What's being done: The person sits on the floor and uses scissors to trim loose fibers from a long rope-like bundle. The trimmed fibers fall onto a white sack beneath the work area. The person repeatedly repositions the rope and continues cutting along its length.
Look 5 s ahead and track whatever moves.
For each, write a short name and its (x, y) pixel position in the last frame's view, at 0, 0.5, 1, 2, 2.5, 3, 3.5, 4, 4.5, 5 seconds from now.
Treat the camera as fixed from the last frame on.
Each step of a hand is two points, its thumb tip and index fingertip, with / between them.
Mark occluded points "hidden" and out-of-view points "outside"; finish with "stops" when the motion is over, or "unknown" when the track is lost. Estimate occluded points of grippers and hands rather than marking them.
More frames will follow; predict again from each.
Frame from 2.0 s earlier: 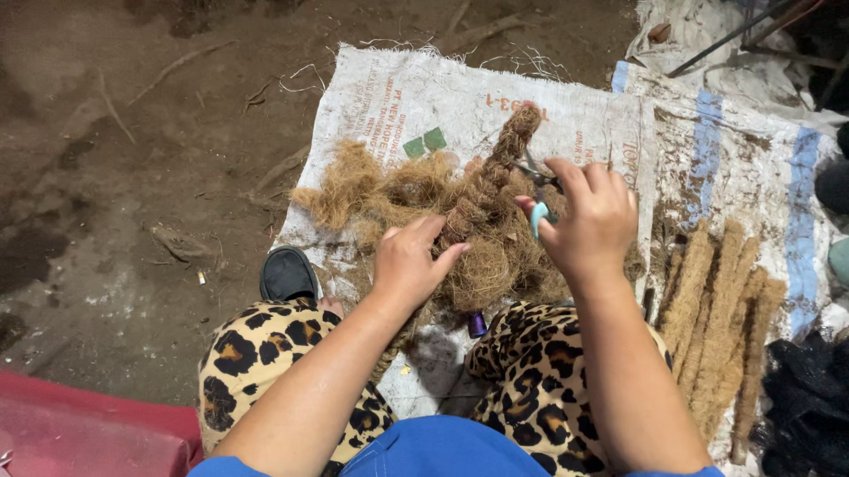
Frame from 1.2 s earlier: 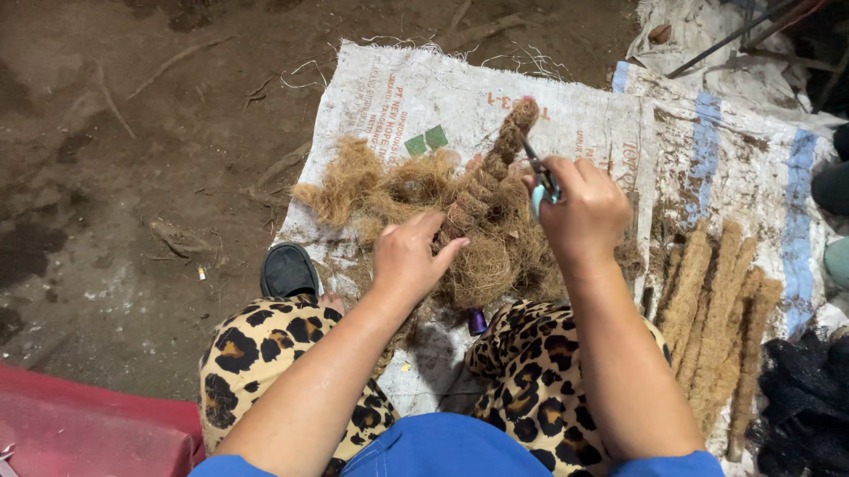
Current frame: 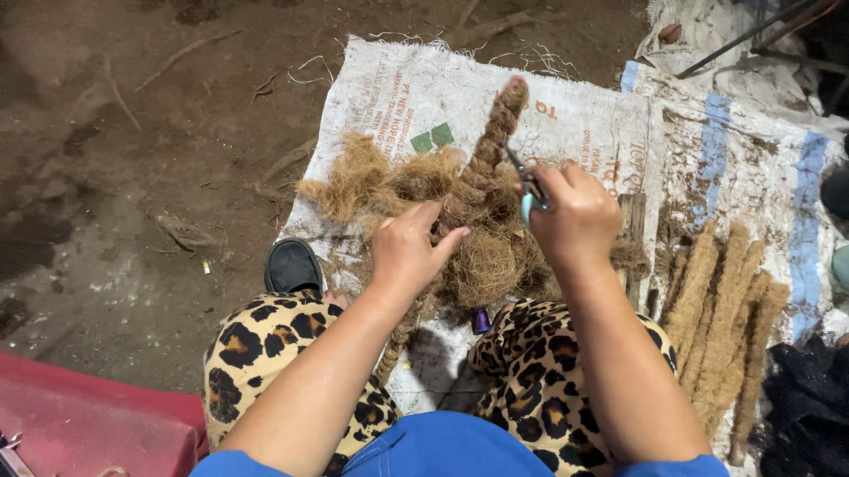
scissors with light blue handles: (528, 183) (506, 204) (492, 210) (493, 209) (493, 218) (490, 226) (485, 237) stops
left hand: (468, 234)/(439, 204) (463, 222)/(435, 228) (455, 215)/(436, 226) (453, 231)/(450, 230) (453, 226)/(459, 210) (452, 226)/(452, 220) (450, 232)/(456, 210) (447, 232)/(451, 220) (447, 234)/(451, 215) (450, 239)/(457, 215)
right hand: (520, 172)/(536, 171) (481, 222)/(515, 176) (466, 221)/(492, 199) (472, 218)/(489, 204) (472, 229)/(477, 221) (466, 242)/(475, 231) (458, 258)/(477, 234) (461, 264)/(483, 246) (453, 266)/(484, 230) (449, 268)/(482, 220)

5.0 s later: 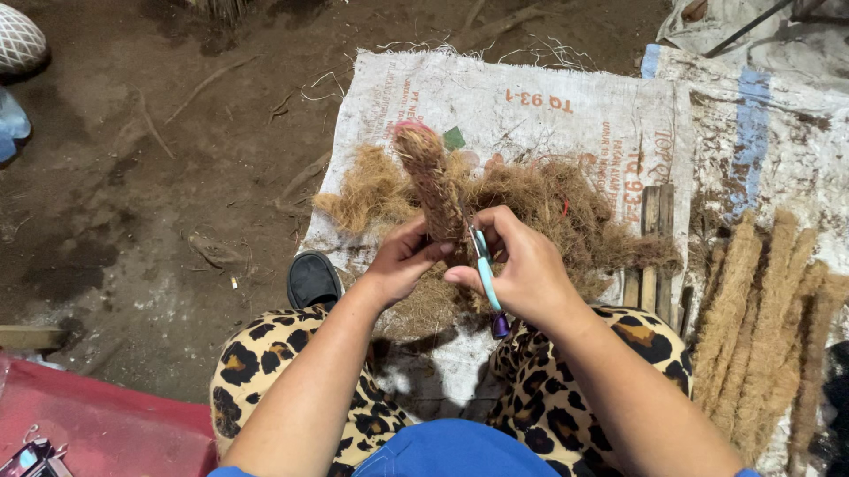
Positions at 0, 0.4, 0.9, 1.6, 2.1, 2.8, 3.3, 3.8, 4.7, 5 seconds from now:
twine-wrapped coconut fiber pole: (448, 231) (448, 231) (450, 242) (450, 245) (451, 249) (445, 256) (435, 240) (437, 238) (433, 191) (469, 202)
scissors with light blue handles: (479, 249) (487, 247) (489, 253) (492, 255) (497, 242) (559, 231) (553, 186) (562, 183) (473, 237) (511, 217)
left hand: (451, 249)/(458, 225) (449, 253)/(455, 231) (447, 269)/(456, 249) (448, 271)/(460, 236) (454, 270)/(466, 233) (431, 270)/(443, 232) (431, 250)/(427, 216) (434, 253)/(431, 218) (442, 196)/(433, 195) (469, 226)/(459, 198)
right hand: (445, 281)/(478, 230) (457, 280)/(484, 235) (462, 288)/(483, 249) (460, 289)/(482, 250) (468, 286)/(490, 240) (525, 252)/(548, 222) (535, 219)/(567, 160) (539, 195)/(565, 170) (445, 261)/(459, 230) (474, 238)/(491, 211)

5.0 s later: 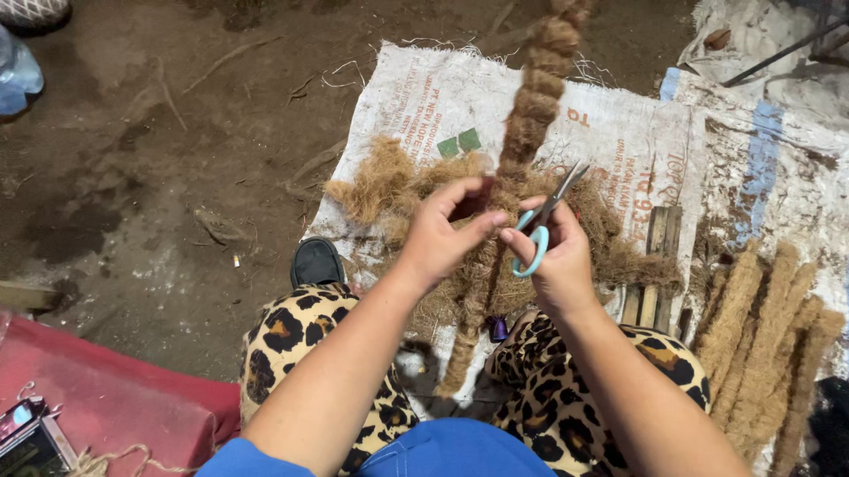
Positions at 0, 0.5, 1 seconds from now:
twine-wrapped coconut fiber pole: (504, 199) (503, 201) (521, 211)
scissors with light blue handles: (544, 217) (595, 185) (589, 178)
left hand: (502, 222)/(493, 193) (503, 224)/(490, 198) (518, 230)/(511, 208)
right hand: (505, 234)/(524, 209) (575, 207)/(618, 171) (590, 194)/(602, 166)

